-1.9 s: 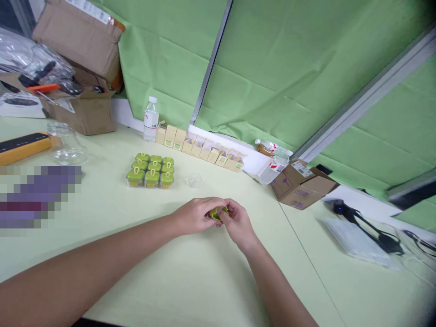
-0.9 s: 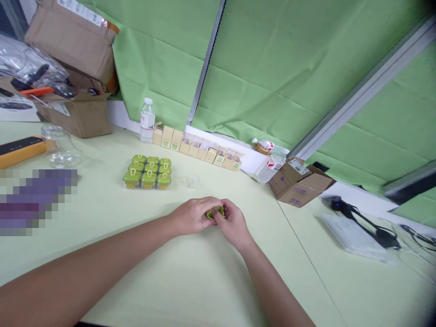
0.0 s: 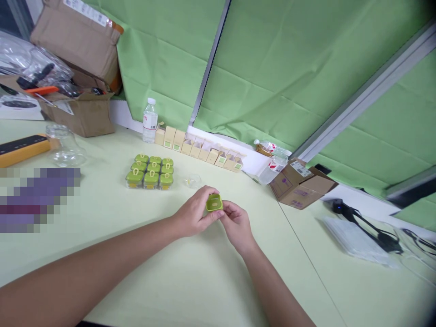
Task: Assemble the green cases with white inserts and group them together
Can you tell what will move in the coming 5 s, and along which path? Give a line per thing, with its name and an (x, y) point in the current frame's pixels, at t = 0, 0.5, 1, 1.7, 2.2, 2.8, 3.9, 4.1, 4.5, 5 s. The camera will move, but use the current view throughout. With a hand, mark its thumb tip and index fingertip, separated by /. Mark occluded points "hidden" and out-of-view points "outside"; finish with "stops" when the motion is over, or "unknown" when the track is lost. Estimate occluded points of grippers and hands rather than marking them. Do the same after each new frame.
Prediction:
green case lid: (215, 203) (217, 205) (221, 202) (220, 201) (232, 199) (229, 200) stops
white insert: hidden hidden hidden hidden (215, 211) (215, 200) (219, 201) stops
left hand: (220, 211)/(220, 196) (223, 215)/(223, 197) (217, 205)/(217, 189) (224, 207)/(223, 196) (216, 217)/(221, 205) (218, 205)/(218, 194) (222, 207)/(215, 198) (223, 207)/(216, 198) (223, 205)/(219, 197) (222, 207)/(220, 199)
right hand: (215, 210)/(214, 210) (220, 208)/(217, 207) (226, 206)/(221, 204) (227, 200)/(222, 200) (239, 194)/(233, 200) (235, 195)/(229, 201) (234, 197)/(229, 201) (234, 197)/(229, 200) (232, 197)/(228, 200) (234, 196)/(226, 195)

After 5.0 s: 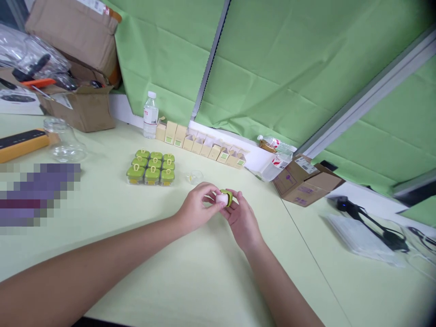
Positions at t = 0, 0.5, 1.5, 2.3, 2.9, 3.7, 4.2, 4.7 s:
white insert: (222, 199) (224, 206) (222, 210) (222, 202) (226, 198) (223, 200) stops
right hand: (238, 192)/(229, 191) (227, 198)/(222, 193) (224, 207)/(219, 202) (229, 198)/(224, 192) (234, 192)/(224, 194) (232, 192)/(223, 195) stops

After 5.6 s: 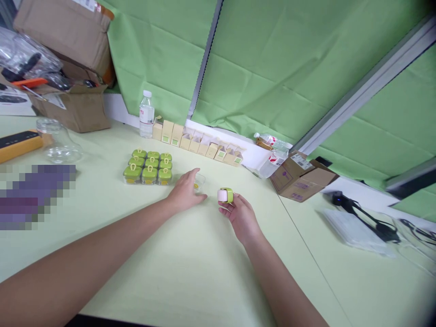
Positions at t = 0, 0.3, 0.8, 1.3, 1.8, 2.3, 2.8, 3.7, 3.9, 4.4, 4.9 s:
green case lid: (229, 195) (228, 194) (213, 203) (212, 205) (212, 207) (215, 203) (206, 204) (249, 186) stops
clear plastic case base: (198, 184) (205, 193) (209, 209) (207, 210) (208, 211) (211, 209) (203, 209) (246, 191) (247, 191) stops
green case lid: (165, 174) (165, 174) (165, 174) (165, 174) (165, 174) (165, 174) (165, 174) hidden hidden (211, 206) (210, 187)
clear plastic case base: (164, 181) (164, 181) (164, 181) (164, 181) (164, 181) (164, 181) (164, 181) hidden hidden (209, 214) (208, 208)
small yellow loop handle: hidden hidden hidden hidden hidden hidden hidden hidden hidden (208, 200) (202, 182)
left hand: (204, 195)/(199, 169) (208, 202)/(207, 184) (215, 220)/(216, 201) (216, 220)/(216, 202) (216, 219)/(219, 194) (235, 263)/(222, 261) (227, 267)/(215, 264) (198, 175)/(195, 176) (174, 167)/(168, 169) (209, 201)/(209, 205) (206, 183)/(206, 185)
right hand: (231, 192)/(229, 195) (233, 190)/(231, 195) (222, 200)/(216, 197) (221, 202)/(212, 201) (218, 204)/(212, 202) (220, 199)/(215, 201) (213, 200)/(208, 200) (247, 195)/(242, 192) (241, 195)/(237, 191) (204, 216)/(205, 198) (209, 212)/(210, 198)

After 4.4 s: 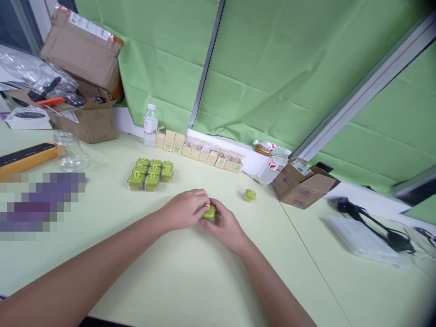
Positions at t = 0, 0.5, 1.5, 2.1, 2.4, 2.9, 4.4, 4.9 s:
green case lid: (210, 212) (208, 193) (215, 202) (207, 210) hidden hidden (200, 193) (205, 193)
white insert: hidden hidden (219, 208) (213, 215) (209, 215) (211, 213) (206, 211) hidden
clear plastic case base: (208, 220) (207, 214) hidden hidden hidden hidden hidden (215, 207)
small yellow loop handle: (206, 206) (200, 188) hidden hidden hidden hidden hidden hidden
left hand: (207, 206)/(207, 211) (204, 189)/(204, 191) (210, 205)/(213, 198) (206, 216)/(216, 209) (204, 218)/(208, 216) (205, 215)/(210, 214) (198, 200)/(207, 185) (210, 200)/(207, 188)
right hand: (203, 222)/(204, 204) (207, 218)/(210, 204) (212, 210)/(220, 204) (214, 219)/(211, 214) (213, 219)/(206, 213) (212, 219)/(206, 209) (209, 217)/(203, 207) (214, 211)/(212, 197)

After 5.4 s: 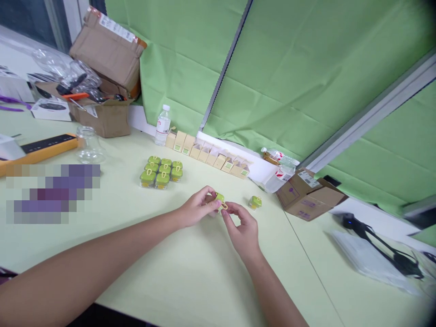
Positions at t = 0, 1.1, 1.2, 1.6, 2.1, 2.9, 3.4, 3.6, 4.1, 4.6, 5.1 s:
green case lid: (219, 200) (219, 205) (218, 206) (219, 207) (221, 213) (212, 223) stops
small yellow loop handle: (223, 206) (226, 207) (225, 208) (222, 207) (218, 206) (202, 203) (202, 202) (202, 202) (202, 202) (205, 202) (212, 210)
left hand: (222, 201)/(216, 200) (220, 199)/(222, 205) (221, 207)/(221, 207) (221, 208)/(221, 208) (216, 215)/(214, 215) (200, 201)/(200, 202) (195, 182)/(194, 181) (196, 185)/(195, 183) (199, 192)/(200, 189) (203, 201)/(204, 202) (214, 214)/(213, 211)
right hand: (225, 212)/(225, 205) (224, 209)/(222, 205) (224, 210)/(222, 205) (222, 211)/(221, 208) (217, 219)/(218, 204) (212, 232)/(213, 223) (253, 204)/(253, 208) (248, 208)/(249, 211) (251, 209)/(252, 210) (246, 204)/(245, 211) (212, 234)/(213, 231)

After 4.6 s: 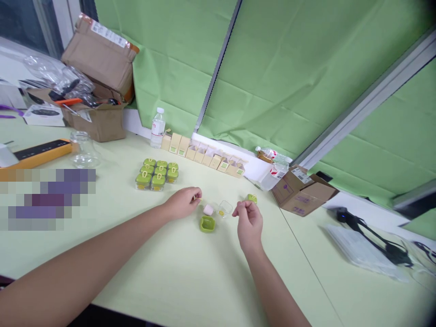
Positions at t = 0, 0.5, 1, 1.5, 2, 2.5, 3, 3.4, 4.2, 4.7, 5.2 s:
green case lid: (208, 223) (207, 224) (209, 223) (207, 227) (207, 227) (206, 225) (207, 223) (209, 215) (210, 218) (209, 219) (211, 215)
small yellow loop handle: (200, 202) (207, 208) (207, 216) (206, 217) (207, 220) (208, 223) (209, 221) (210, 215) hidden hidden hidden
left hand: (199, 200)/(200, 202) (210, 212)/(208, 209) (207, 222)/(211, 219) (206, 223)/(215, 215) (207, 224)/(215, 216) (208, 237)/(209, 222) (206, 234)/(211, 223) (209, 223)/(217, 214) (206, 227)/(221, 218) (207, 227)/(221, 216) (210, 223)/(220, 211)
right hand: (240, 202)/(240, 208) (209, 233)/(209, 229) (211, 228)/(210, 224) (211, 221)/(204, 221) (211, 225)/(206, 227) (214, 226)/(212, 228) (218, 224)/(214, 224) (217, 216)/(211, 215) (218, 222)/(210, 227) (218, 221)/(212, 229) (216, 219)/(211, 223)

